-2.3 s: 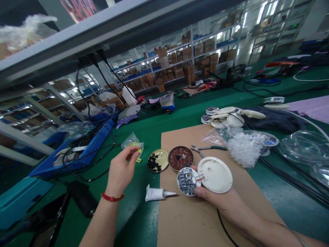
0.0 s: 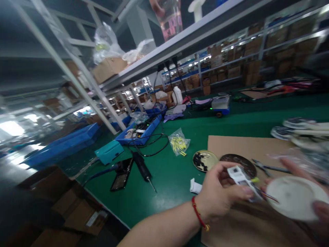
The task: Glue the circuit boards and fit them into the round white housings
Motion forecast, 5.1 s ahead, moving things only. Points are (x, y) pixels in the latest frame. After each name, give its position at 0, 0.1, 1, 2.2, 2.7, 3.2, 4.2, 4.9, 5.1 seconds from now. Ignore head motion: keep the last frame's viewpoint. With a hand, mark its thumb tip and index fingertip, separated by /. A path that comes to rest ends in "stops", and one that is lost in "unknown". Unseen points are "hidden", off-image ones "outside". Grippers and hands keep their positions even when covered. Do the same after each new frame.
round white housing with wired circuit board module: (275, 193) (270, 190) (271, 191) (279, 195) (278, 196) (279, 199) (289, 205) (265, 198) (248, 176)
small yellow sleeve piece: (254, 180) (252, 179) (264, 185) hidden hidden hidden hidden hidden hidden
left hand: (257, 197)/(237, 169) (256, 192)/(238, 168) (263, 191)/(244, 168) (270, 211)/(252, 177) (272, 211)/(253, 177) (271, 215)/(264, 182) (277, 218)/(278, 188) (264, 198)/(256, 186) (242, 174)/(243, 171)

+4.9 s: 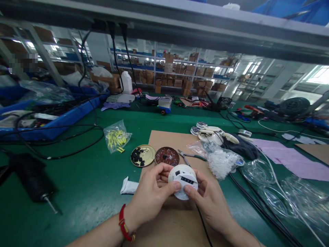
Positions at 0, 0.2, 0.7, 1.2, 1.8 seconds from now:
round white housing with wired circuit board module: (183, 182) (176, 165) (176, 166) (180, 175) (195, 168)
left hand: (183, 182)/(179, 173) (172, 166)/(173, 162) (171, 167)/(169, 161) (178, 179)/(173, 169) (201, 230)/(201, 198)
right hand: (182, 184)/(180, 171) (188, 175)/(181, 172) (172, 190)/(172, 177) (182, 181)/(181, 170) (198, 181)/(202, 164)

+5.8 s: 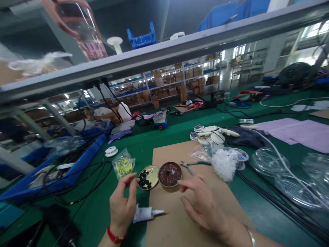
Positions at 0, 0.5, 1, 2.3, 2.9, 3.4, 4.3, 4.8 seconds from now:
round white housing with wired circuit board module: hidden hidden (210, 134) (195, 60) (166, 195) (206, 194) (198, 196) (196, 199)
left hand: (135, 179)/(135, 174) (146, 192)/(141, 203) (149, 197)/(143, 211) (146, 201)/(139, 216) (149, 209)/(157, 193) (148, 212)/(154, 205) unknown
right hand: (190, 201)/(181, 189) (206, 171)/(204, 184) (212, 130)/(214, 128) (213, 53)/(216, 48) (180, 206)/(183, 176) (185, 197)/(184, 187) (180, 198)/(181, 190) (179, 200)/(180, 194)

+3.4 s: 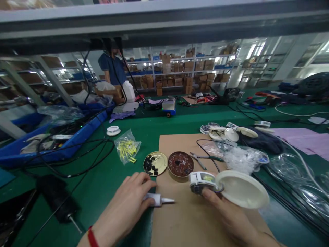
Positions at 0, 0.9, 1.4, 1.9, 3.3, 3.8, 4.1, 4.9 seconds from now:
round white housing with wired circuit board module: (226, 187) (218, 188) (217, 191) (217, 190) (223, 177) (221, 176) (223, 176) (220, 173)
white glue tube: (155, 200) hidden hidden hidden (170, 197) stops
right hand: (203, 187)/(195, 176) (196, 187)/(195, 179) (195, 190)/(194, 183) (195, 188)/(195, 182) (210, 178)/(200, 165) (209, 178)/(202, 162) (213, 178)/(200, 161) (213, 173)/(201, 161)

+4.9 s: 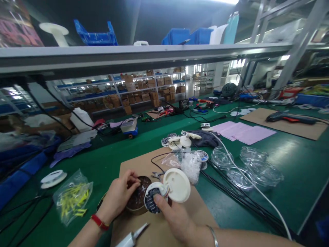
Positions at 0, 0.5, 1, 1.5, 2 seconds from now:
round white housing with wired circuit board module: (168, 190) (165, 194) (160, 204) (156, 209) (155, 206)
small black piece: hidden (122, 198) (129, 219) (129, 225) (133, 228)
left hand: (139, 181)/(138, 178) (121, 198)/(112, 195) (118, 225)/(116, 223) (123, 230)/(123, 227) (120, 244)/(129, 229)
right hand: (157, 195)/(153, 183) (156, 201)/(151, 185) (151, 213)/(146, 200) (147, 219)/(144, 203) (147, 216)/(142, 213)

